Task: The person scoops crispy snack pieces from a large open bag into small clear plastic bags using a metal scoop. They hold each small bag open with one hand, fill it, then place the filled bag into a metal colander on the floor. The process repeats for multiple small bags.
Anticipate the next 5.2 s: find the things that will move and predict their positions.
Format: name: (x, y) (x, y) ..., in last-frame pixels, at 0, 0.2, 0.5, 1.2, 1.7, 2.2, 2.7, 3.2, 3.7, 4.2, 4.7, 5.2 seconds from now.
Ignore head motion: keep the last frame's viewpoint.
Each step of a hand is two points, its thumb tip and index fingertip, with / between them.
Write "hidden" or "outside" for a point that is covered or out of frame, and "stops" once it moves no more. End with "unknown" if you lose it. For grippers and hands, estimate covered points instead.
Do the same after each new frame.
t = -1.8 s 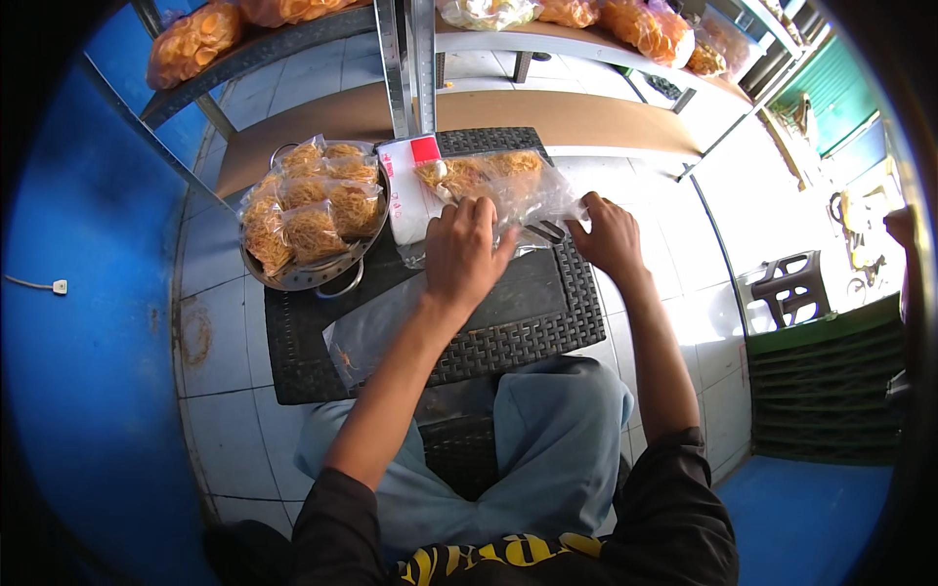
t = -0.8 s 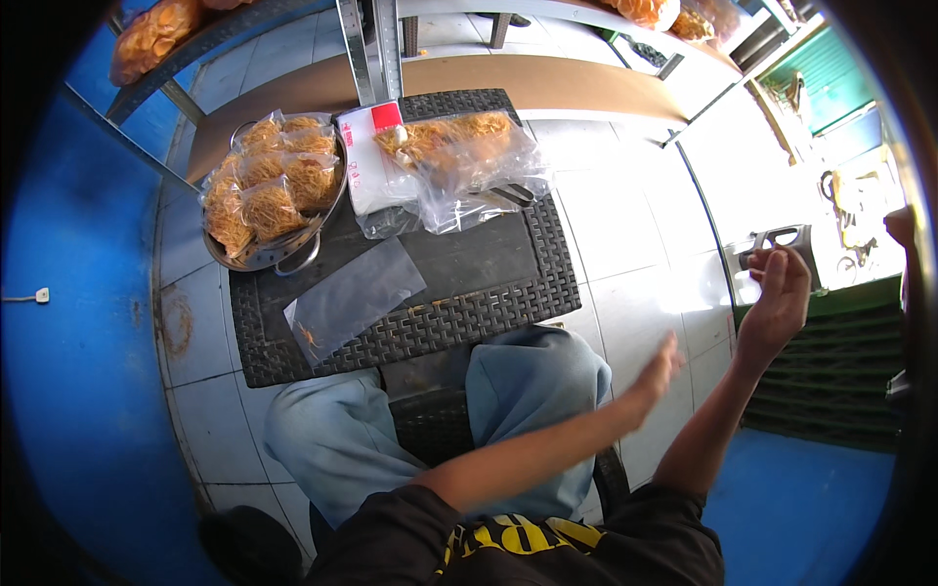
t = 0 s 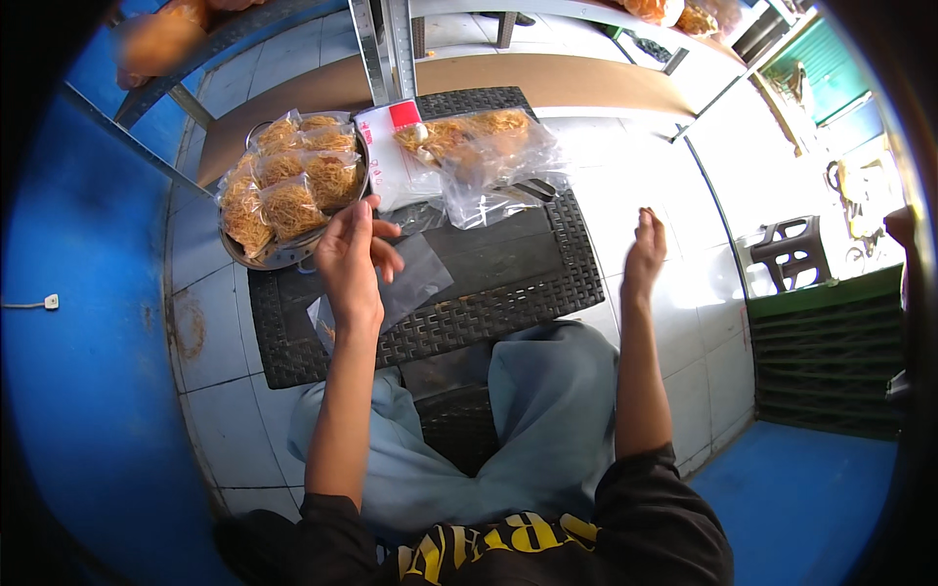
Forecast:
small clear plastic bag: (399, 283) (399, 283) (399, 283) (399, 283) (387, 297) (376, 259) (371, 239) (355, 229) (355, 221) (363, 226) (365, 243) (377, 228)
left hand: (358, 204)/(381, 206) (364, 222)/(388, 254) (396, 234)/(384, 255) (431, 304)/(404, 232) (431, 278)/(413, 237) (420, 228)/(407, 219) (420, 234)/(396, 210) (407, 223)/(382, 200) (405, 221)/(378, 199) (414, 234)/(393, 208) (418, 247)/(401, 216) (443, 263)/(378, 191)
right hand: (647, 211)/(642, 207) (540, 271)/(533, 264) (571, 226)/(581, 215) (566, 229)/(596, 233) (555, 144)/(564, 164) (444, 229)/(453, 201) (449, 215)/(453, 201) (436, 218)/(443, 193) (432, 213)/(445, 183) (422, 243)/(432, 212) (424, 252)/(431, 241) (421, 215)/(434, 223)

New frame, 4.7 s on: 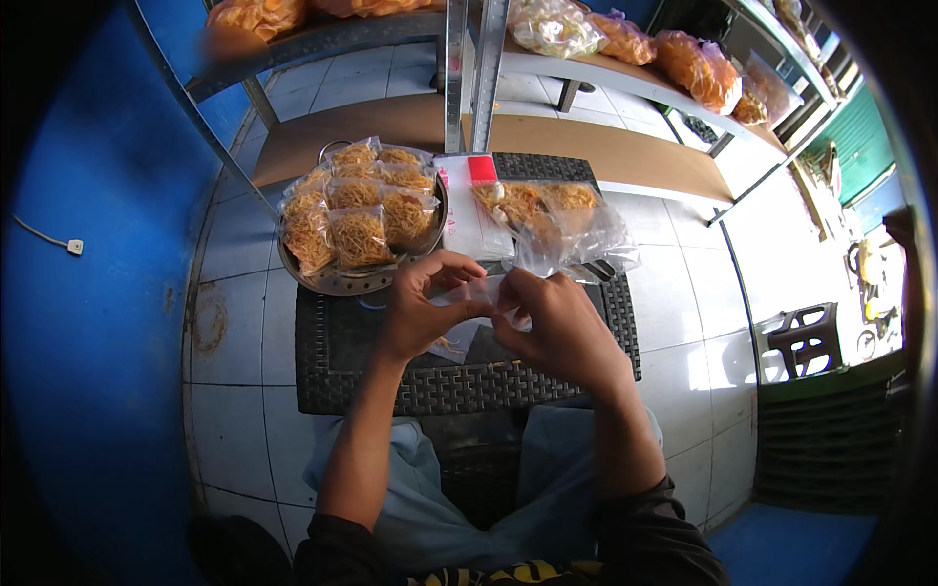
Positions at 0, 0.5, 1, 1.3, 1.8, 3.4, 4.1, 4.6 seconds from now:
small clear plastic bag: (472, 302) (488, 296) (494, 302) (490, 295) (483, 294) (518, 320) (530, 326) (496, 302)
left hand: (491, 307)/(479, 273) (506, 325)/(471, 247) (511, 327)/(498, 251) (509, 319)/(498, 265) (501, 319)/(496, 268) (513, 339)/(530, 293) (536, 338)/(553, 274) (509, 331)/(494, 256)
right hand: (500, 314)/(508, 304) (505, 279)/(513, 288) (511, 317)/(515, 309) (494, 330)/(487, 315) (498, 321)/(492, 309) (606, 248)/(605, 230) (612, 255)/(636, 247) (577, 281)/(590, 270)

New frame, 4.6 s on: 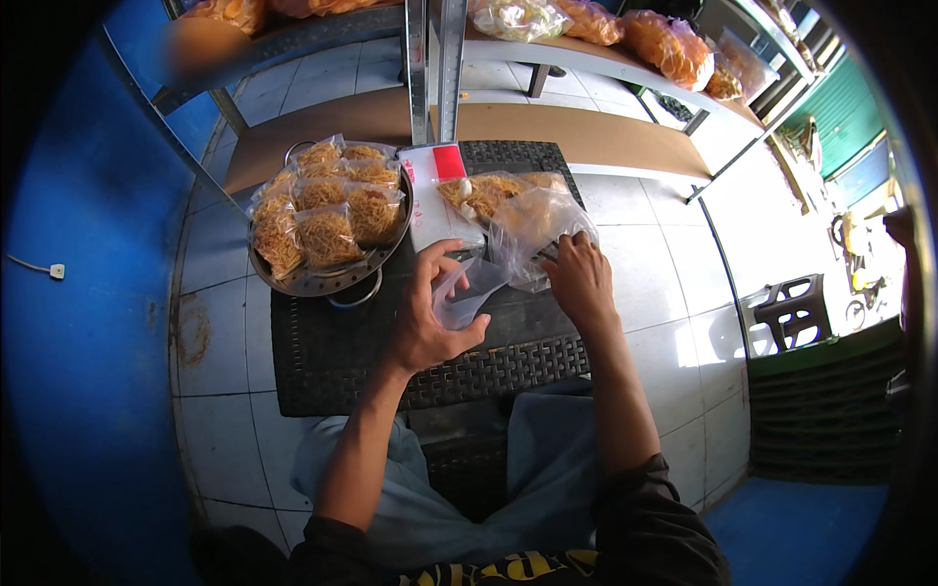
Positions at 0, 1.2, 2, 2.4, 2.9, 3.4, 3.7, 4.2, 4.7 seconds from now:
metal tongs: (551, 253) (546, 262) (558, 261) (561, 262) (554, 267) (569, 266) (568, 261) (578, 275) (557, 267)
right hand: (552, 265)/(564, 253) (555, 241)/(548, 265) (578, 263)/(572, 283) (581, 259)/(574, 280) (564, 257)/(561, 277) (590, 272)/(583, 291) (588, 271)/(582, 291) (609, 289)/(600, 311) (571, 261)/(572, 280)

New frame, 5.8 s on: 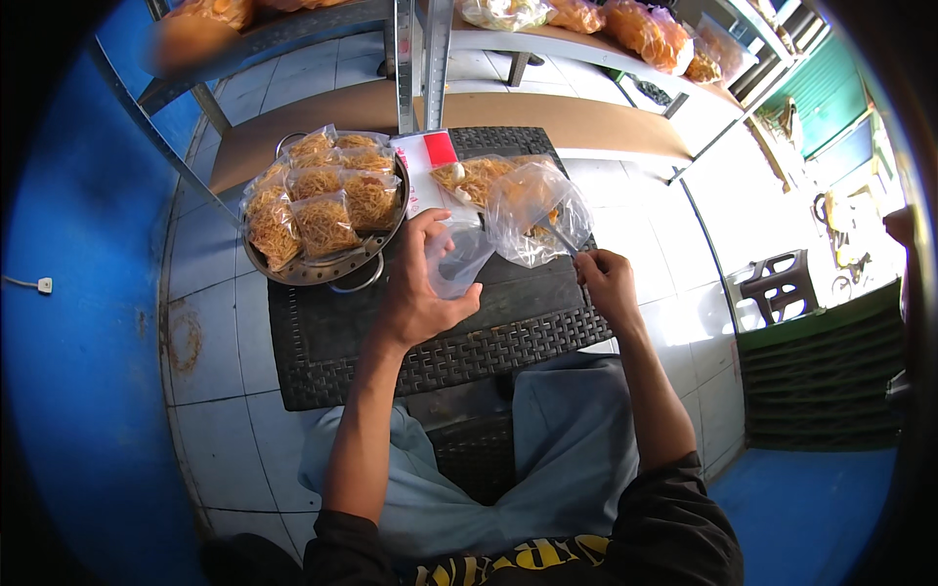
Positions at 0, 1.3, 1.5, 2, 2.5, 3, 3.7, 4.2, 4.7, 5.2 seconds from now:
small clear plastic bag: (457, 258) (480, 275) (480, 277) (482, 285) (465, 264) (450, 253) (448, 256) (451, 255) (462, 259) (478, 268)
metal tongs: (561, 239) (612, 276) (576, 298) (535, 288) (504, 274) (620, 249) (547, 224) (566, 231) (575, 235) (607, 259)
left hand: (475, 289)/(448, 214) (486, 299)/(472, 227) (486, 298)/(476, 229) (488, 300)/(489, 238) (482, 286)/(464, 226) (472, 275)/(442, 215) (471, 277)/(437, 216) (472, 277)/(441, 215) (474, 280)/(452, 216) (483, 292)/(468, 224)
right hand: (581, 255)/(579, 266) (660, 300)/(654, 320) (634, 315)/(632, 334) (586, 286)/(594, 305) (549, 272)/(574, 281) (659, 275)/(648, 291) (554, 234)/(558, 238) (592, 248)/(584, 259) (601, 272)/(591, 261) (649, 288)/(639, 303)

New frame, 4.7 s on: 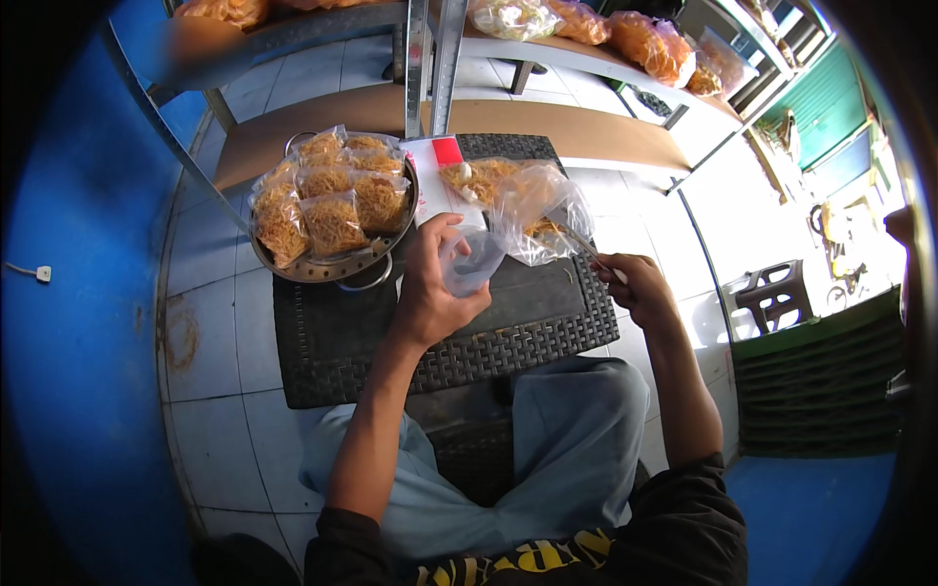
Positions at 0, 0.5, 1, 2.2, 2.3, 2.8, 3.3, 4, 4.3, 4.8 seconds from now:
small clear plastic bag: (471, 261) (485, 271) (479, 272) (471, 264) (478, 273) (462, 265) (458, 252) (450, 247) stops
metal tongs: (577, 242) (610, 265) (542, 273) (494, 255) (504, 266) (501, 254) (621, 192) (551, 234) (556, 229) (552, 240)
left hand: (480, 282)/(462, 219) (489, 294)/(478, 227) (492, 291)/(469, 222) (490, 296)/(450, 216) (485, 300)/(449, 226) (482, 280)/(443, 219) (474, 273)/(431, 212) stops
right hand: (603, 278)/(593, 267) (650, 293)/(640, 307) (591, 296)/(584, 316) (510, 248)/(544, 266) (515, 250)/(546, 268) (559, 242)/(591, 251) (688, 226)/(671, 250) (555, 247)/(566, 236) (558, 240)/(569, 237) (561, 261)/(569, 243)

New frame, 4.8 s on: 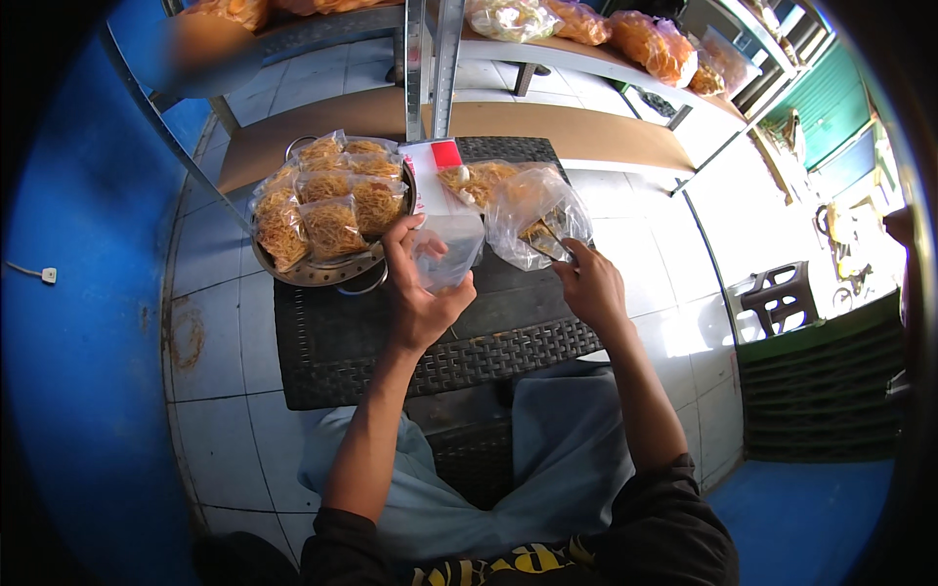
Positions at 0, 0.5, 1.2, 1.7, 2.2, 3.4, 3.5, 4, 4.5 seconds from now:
right hand: (560, 264)/(568, 246) (555, 246)/(559, 246) (578, 258)/(570, 263) (555, 260)/(567, 250) (566, 245)/(565, 245) (556, 252)/(563, 245) (550, 248)/(558, 240) (577, 254)/(580, 247) (597, 257)/(593, 262)

